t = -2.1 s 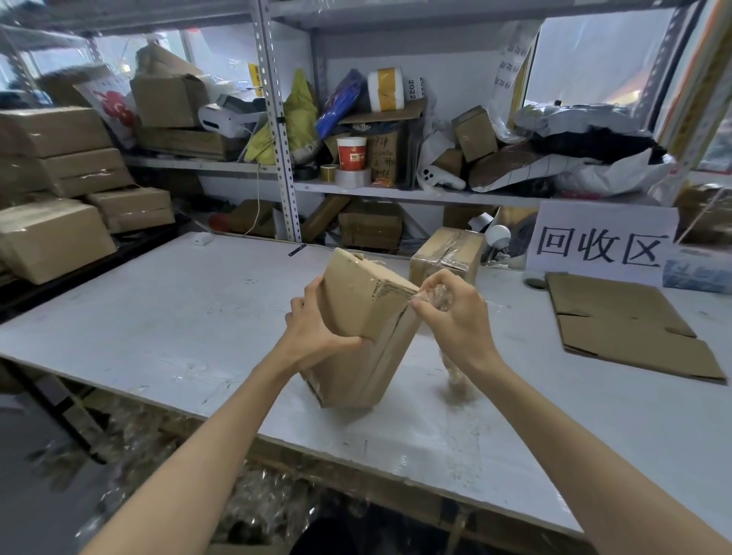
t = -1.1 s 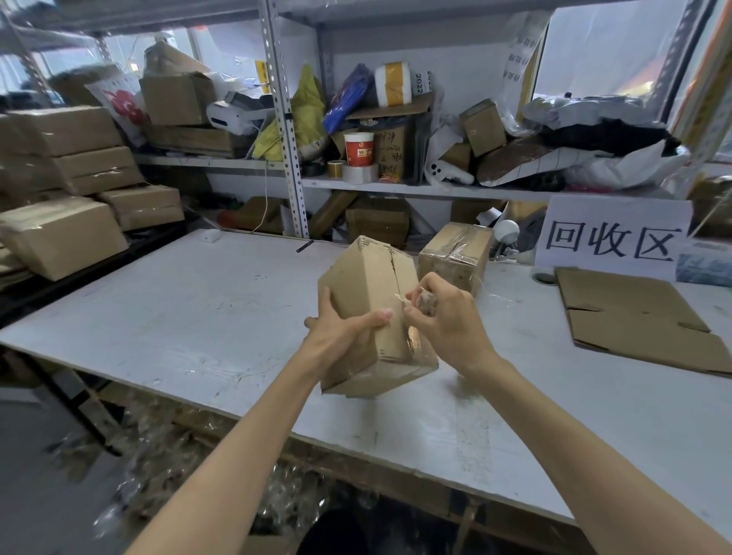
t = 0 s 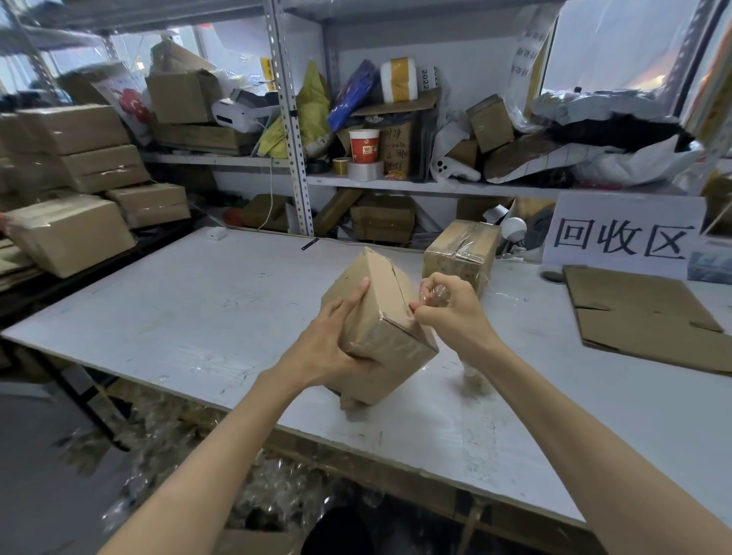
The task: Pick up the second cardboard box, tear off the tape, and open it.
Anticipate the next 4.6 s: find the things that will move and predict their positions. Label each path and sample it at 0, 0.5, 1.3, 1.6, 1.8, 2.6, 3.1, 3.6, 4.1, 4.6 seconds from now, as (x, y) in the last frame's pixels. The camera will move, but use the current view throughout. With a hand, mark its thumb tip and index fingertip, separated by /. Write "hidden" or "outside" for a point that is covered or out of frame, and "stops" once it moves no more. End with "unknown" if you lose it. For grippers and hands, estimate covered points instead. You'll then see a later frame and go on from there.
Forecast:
plain brown cardboard box: (377, 328) (387, 341) (380, 350) (378, 346) (374, 345) (372, 345) (374, 344) (374, 344) (376, 345) (379, 340)
crumpled wad of clear tape: (436, 296) (458, 276) (446, 300) (460, 298) (487, 288) (446, 322) (463, 322) (446, 325) (448, 341) (456, 329)
left hand: (382, 360)/(366, 273) (391, 359)/(371, 270) (400, 360)/(397, 289) (398, 356)/(391, 284) (398, 361)/(390, 288) (396, 372)/(392, 295) (408, 375)/(403, 299) (405, 376)/(406, 304) (401, 378)/(405, 304) (407, 371)/(406, 283)
right hand: (413, 312)/(423, 305) (414, 285)/(442, 282) (444, 306)/(435, 288) (457, 316)/(440, 286) (459, 291)/(472, 291) (411, 329)/(411, 321) (430, 319)/(423, 304) (407, 328)/(420, 334) (423, 357)/(429, 353) (421, 334)/(434, 294)

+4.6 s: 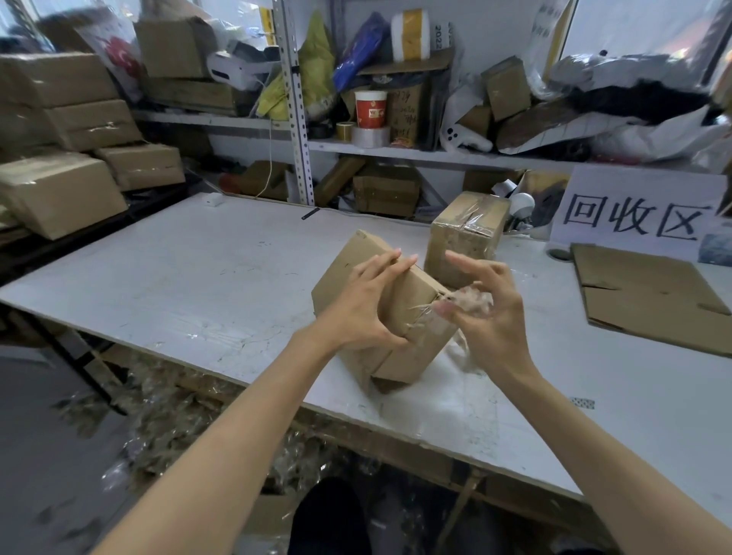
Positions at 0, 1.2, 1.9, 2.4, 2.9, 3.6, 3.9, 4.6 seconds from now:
plain brown cardboard box: (383, 311) (379, 308) (373, 308) (365, 315) (359, 314) (359, 315) (361, 316) (379, 313)
crumpled wad of clear tape: (467, 301) (490, 296) (470, 304) (437, 312) (401, 308) (406, 322) (406, 329) (506, 290)
left hand: (411, 344)/(413, 253) (414, 315)/(397, 259) (398, 305)/(380, 271) (401, 289)/(355, 248) (369, 303)/(361, 272) (367, 302)/(363, 272) (369, 305)/(364, 274) (386, 298)/(384, 272)
right hand: (429, 305)/(444, 264) (459, 301)/(469, 296) (449, 308)/(451, 287) (427, 303)/(429, 286) (400, 293)/(403, 288) (411, 306)/(412, 307) (402, 322)/(412, 319) (503, 280)/(513, 277)

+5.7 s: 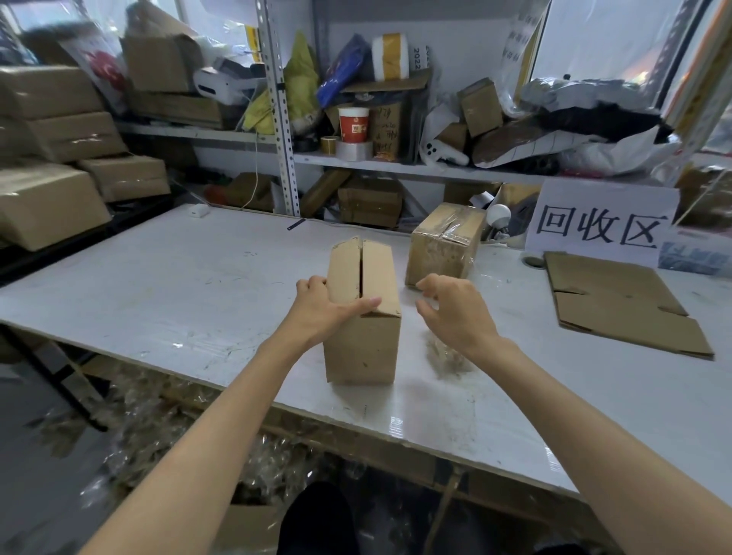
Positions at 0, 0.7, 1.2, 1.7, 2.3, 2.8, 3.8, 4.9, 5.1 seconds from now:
plain brown cardboard box: (364, 312) (360, 243) (381, 273) (393, 257) (371, 240) (394, 240) (388, 231) (498, 214) (559, 222)
left hand: (378, 297)/(330, 278) (309, 235)/(320, 241) (351, 276)/(306, 250) (296, 247)/(314, 236) (281, 211)/(294, 226) (349, 235)/(322, 206) (373, 261)/(319, 192) (494, 216)/(437, 190) (521, 228)/(500, 199)
right hand: (419, 294)/(421, 282) (364, 289)/(398, 245) (410, 271)/(437, 258) (451, 251)/(447, 224) (454, 216)/(432, 229) (433, 248)/(455, 235) (445, 246)/(452, 189) (558, 251)/(584, 236) (606, 265)/(616, 261)

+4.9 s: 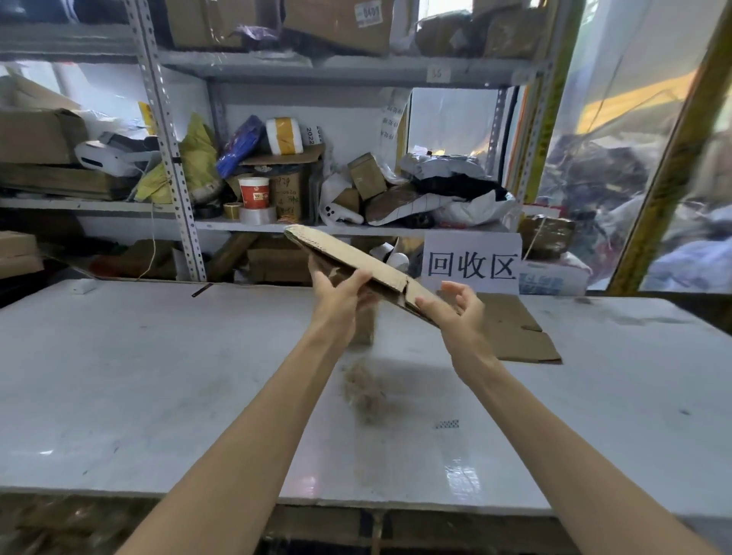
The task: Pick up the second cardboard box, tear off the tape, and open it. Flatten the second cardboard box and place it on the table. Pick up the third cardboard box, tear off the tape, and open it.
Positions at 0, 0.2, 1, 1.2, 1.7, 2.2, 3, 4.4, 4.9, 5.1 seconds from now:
plain brown cardboard box: (366, 272) (410, 275) (493, 313) (491, 316) (490, 323) stops
taped cardboard box with printed flaps: (364, 324) (364, 324) (364, 324) (364, 324) (364, 324) (364, 324) (349, 296) (248, 341) (244, 350) (248, 350)
left hand: (368, 273)/(321, 253) (393, 279)/(374, 257) (466, 323)/(444, 306) (466, 328)/(462, 311) (466, 341)/(458, 321) (454, 336)/(447, 321) (349, 287)/(336, 290) (264, 345)/(174, 268) (267, 376)/(203, 282) (267, 371)/(204, 288)
right hand: (418, 296)/(436, 282) (455, 303)/(461, 299) (520, 333)/(559, 315) (524, 333)/(553, 316) (523, 341)/(549, 331) (488, 329)/(493, 318) (357, 287)/(364, 297) (268, 321)/(279, 286) (276, 355)/(279, 347) (278, 346)/(279, 340)

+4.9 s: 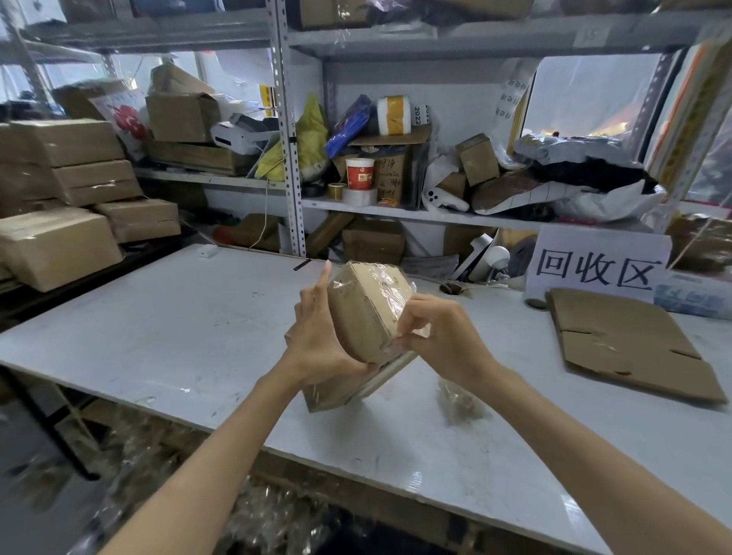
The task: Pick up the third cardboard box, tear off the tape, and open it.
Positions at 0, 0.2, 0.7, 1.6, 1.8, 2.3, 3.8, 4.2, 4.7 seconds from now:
left hand: (384, 362)/(329, 259) (382, 357)/(328, 265) (397, 351)/(339, 270) (382, 350)/(340, 268) (376, 320)/(328, 274) (360, 326)/(317, 278) (389, 322)/(353, 270) (396, 319)/(365, 267) (404, 327)/(378, 266)
right hand: (394, 343)/(401, 336) (396, 333)/(401, 328) (396, 314)/(394, 311) (384, 314)/(392, 310) (385, 326)/(384, 321) (411, 293)/(406, 295) (408, 345)/(411, 337) (411, 346)/(424, 337) (400, 334)/(418, 331)

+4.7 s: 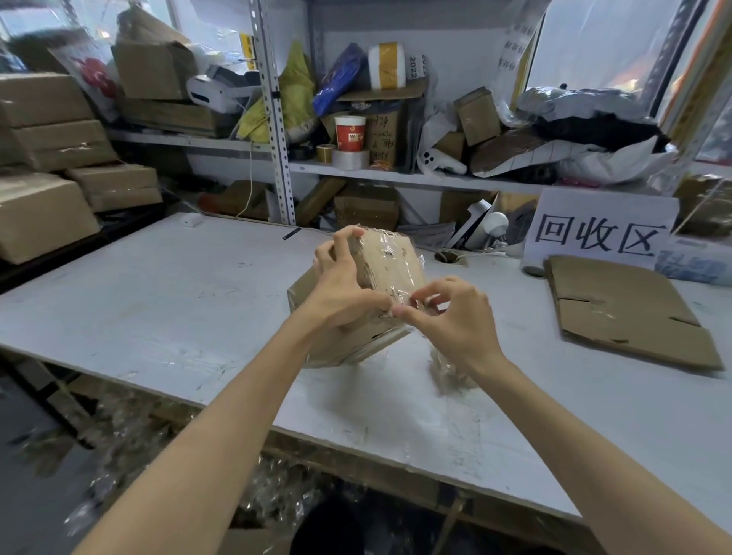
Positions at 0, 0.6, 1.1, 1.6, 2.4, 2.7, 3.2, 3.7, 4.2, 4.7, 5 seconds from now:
taped cardboard box with printed flaps: (360, 298) (361, 298) (355, 300) (341, 302) (323, 306) (337, 289) (351, 314) (356, 315) (353, 312) (354, 309) (361, 306)
strip of clear tape: (400, 302) (408, 305) (407, 303) (407, 293) (392, 320) (402, 290) (379, 286) (386, 313) (376, 291) (379, 337) (388, 317)
left hand: (393, 296)/(365, 232) (396, 296)/(368, 234) (391, 306)/(360, 243) (370, 277)/(323, 234) (348, 290)/(269, 234) (375, 284)/(302, 221) (358, 293)/(308, 268) (362, 289)/(317, 269) (357, 305)/(317, 272) (349, 292)/(312, 292) (363, 315)/(321, 282)
right hand: (388, 304)/(408, 301) (415, 304)/(423, 313) (402, 277)/(410, 286) (416, 282)/(431, 277) (398, 323)/(396, 312) (393, 282)/(398, 267) (375, 305)/(387, 277) (388, 302)/(384, 309) (370, 294)/(373, 275) (368, 336)/(368, 330) (380, 309)/(391, 282)

